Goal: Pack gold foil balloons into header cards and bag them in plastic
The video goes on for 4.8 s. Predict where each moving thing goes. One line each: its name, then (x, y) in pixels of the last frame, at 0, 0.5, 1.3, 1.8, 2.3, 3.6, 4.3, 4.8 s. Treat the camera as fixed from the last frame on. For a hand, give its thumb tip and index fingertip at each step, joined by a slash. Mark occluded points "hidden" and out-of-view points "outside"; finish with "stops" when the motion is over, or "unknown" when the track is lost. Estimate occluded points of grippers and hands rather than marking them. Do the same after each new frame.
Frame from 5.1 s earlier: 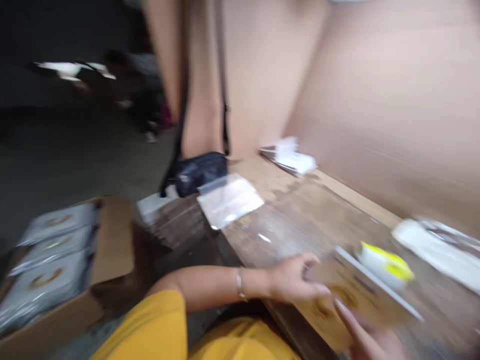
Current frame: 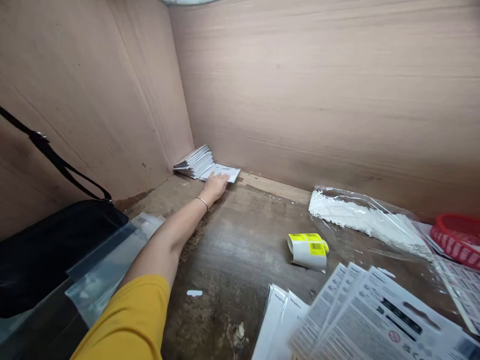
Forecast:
stack of foil balloon header cards: (300, 359) outside (298, 329) (302, 358) (287, 354) outside (305, 307) outside
gold letter C balloon card: (222, 174) (318, 291) outside outside outside hidden hidden hidden
left hand: (226, 181)/(230, 177) (259, 268)/(252, 238) (271, 358)/(263, 346) (287, 334)/(279, 329) (315, 358)/(292, 314) outside outside/(319, 337) outside

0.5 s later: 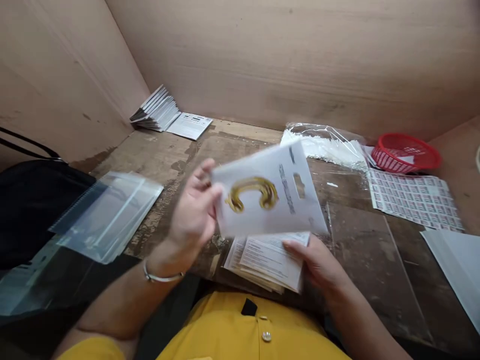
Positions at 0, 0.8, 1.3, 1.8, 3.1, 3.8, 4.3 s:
stack of foil balloon header cards: (269, 260) (266, 232) (269, 247) (259, 247) (291, 246) (271, 219) (287, 242)
gold letter C balloon card: (269, 192) (277, 263) (270, 242) (272, 246) hidden hidden hidden
left hand: (222, 186)/(214, 164) (241, 245)/(237, 242) (252, 230)/(247, 229) (268, 235)/(257, 220) (283, 264)/(273, 248) (279, 239)/(275, 228) (287, 270)/(272, 237)
right hand: (287, 239)/(280, 226) (281, 242)/(278, 239) (277, 246)/(273, 230) (288, 235)/(271, 227) (288, 272)/(280, 245) (278, 259)/(292, 228) (287, 264)/(285, 246)

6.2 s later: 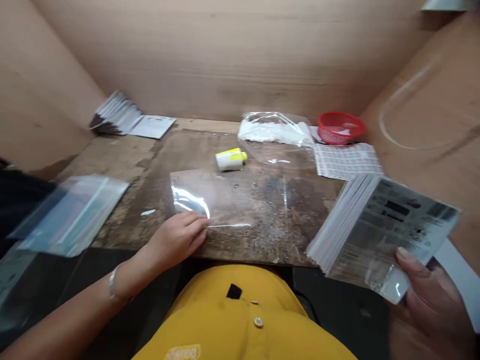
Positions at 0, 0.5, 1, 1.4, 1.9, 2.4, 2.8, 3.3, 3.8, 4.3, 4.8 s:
stack of foil balloon header cards: (386, 236) (248, 231) (236, 237) (236, 238) (237, 237) (237, 238) (225, 237) (224, 241) (226, 229) (225, 235) (228, 236)
clear plastic bag: (209, 198) (195, 189) (202, 187) (202, 188) (199, 185) (200, 183) (205, 182) (202, 185) (202, 182) (214, 183) (210, 190)
left hand: (203, 231)/(211, 225) (210, 214)/(205, 208) (209, 206)/(209, 209) (210, 202)/(209, 204) (206, 203)/(212, 202) (206, 201)/(210, 205) (207, 206)/(215, 194) (196, 207)/(211, 195) (193, 215)/(211, 209) (188, 202)/(187, 191) (182, 210)/(184, 210)
right hand: (386, 241)/(383, 228) (256, 221)/(252, 218) (240, 226)/(237, 224) (240, 225)/(237, 223) (242, 227)/(238, 224) (242, 226)/(238, 223) (235, 223)/(228, 218) (229, 224)/(221, 207) (228, 217)/(222, 196) (231, 221)/(235, 194) (233, 221)/(237, 197)

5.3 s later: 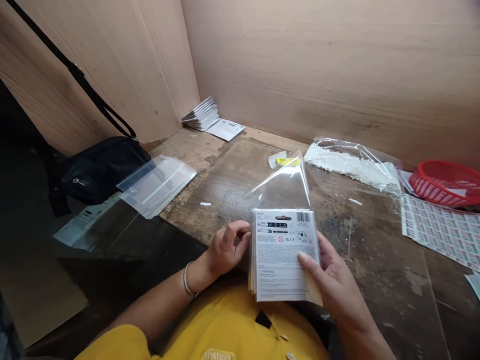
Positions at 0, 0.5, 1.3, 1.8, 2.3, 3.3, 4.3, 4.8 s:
stack of foil balloon header cards: (284, 255) (280, 210) (285, 220) (279, 222) (280, 216) (276, 204) (276, 197) (279, 197)
clear plastic bag: (282, 195) (279, 189) (285, 213) (279, 220) (281, 212) (276, 206) stops
left hand: (247, 237)/(246, 228) (273, 212)/(265, 199) (269, 237)/(272, 220) (277, 236)/(275, 234) (272, 283)/(283, 272) (288, 292)/(283, 252) (292, 285)/(285, 243) (292, 288)/(287, 246)
right hand: (302, 251)/(303, 225) (290, 231)/(295, 212) (284, 240)/(282, 236) (304, 234)/(297, 243) (298, 248)/(304, 243) (281, 223)/(274, 214) (277, 214)/(277, 215) (273, 221)/(275, 210)

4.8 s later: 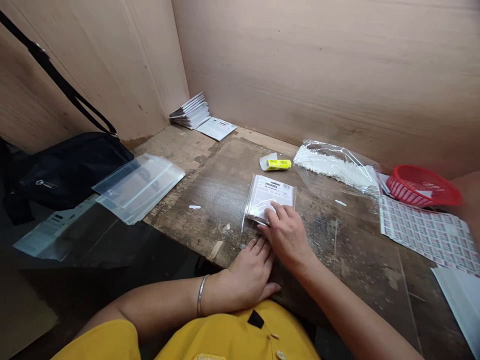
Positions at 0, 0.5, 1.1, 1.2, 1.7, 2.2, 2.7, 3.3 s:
clear plastic bag: (269, 206) (269, 218) (271, 211) (270, 209) (267, 212) (268, 213) (267, 209) (265, 213)
left hand: (283, 292)/(277, 250) (264, 189)/(253, 178) (276, 290)/(278, 256) (276, 289)/(276, 252) (277, 269)/(279, 254) (253, 231)/(264, 226) (242, 237)/(251, 238) (229, 245)/(241, 246)
right hand: (264, 225)/(266, 213) (285, 207)/(290, 196) (282, 234)/(276, 218) (283, 226)/(278, 216) (284, 231)/(280, 220) (281, 238)/(272, 233) (264, 245)/(258, 244) (250, 254)/(244, 247)

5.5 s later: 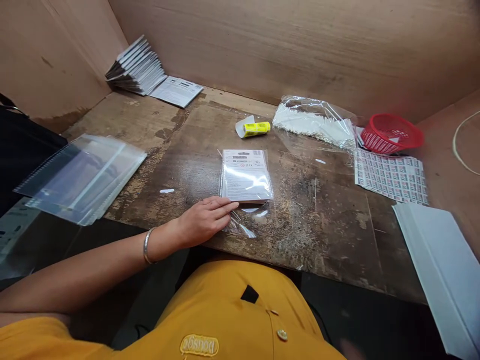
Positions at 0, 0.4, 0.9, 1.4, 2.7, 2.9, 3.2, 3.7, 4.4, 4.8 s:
clear plastic bag: (246, 188) (246, 187) (245, 180) (243, 177) (247, 184) stops
roll of yellow barcode stickers: (253, 128) (253, 128) (253, 128) (253, 128) (253, 128) (257, 127) (258, 124) (259, 131) (255, 136) (258, 137)
left hand: (226, 221)/(229, 222) (223, 215)/(227, 218) (224, 202)/(227, 203) (222, 184)/(216, 188) (240, 127)/(241, 126) (253, 139)/(255, 123) (261, 122)/(260, 120) (262, 119)/(258, 118) (260, 128)/(259, 129) (262, 130)/(265, 129)
right hand: (331, 309)/(325, 301) (270, 234)/(264, 203) (269, 207)/(261, 204) (263, 186)/(270, 197) (271, 123)/(272, 118) (267, 124)/(265, 119) (274, 127)/(272, 120) (262, 127)/(267, 127) (260, 126)/(263, 135) (265, 131)/(263, 129)

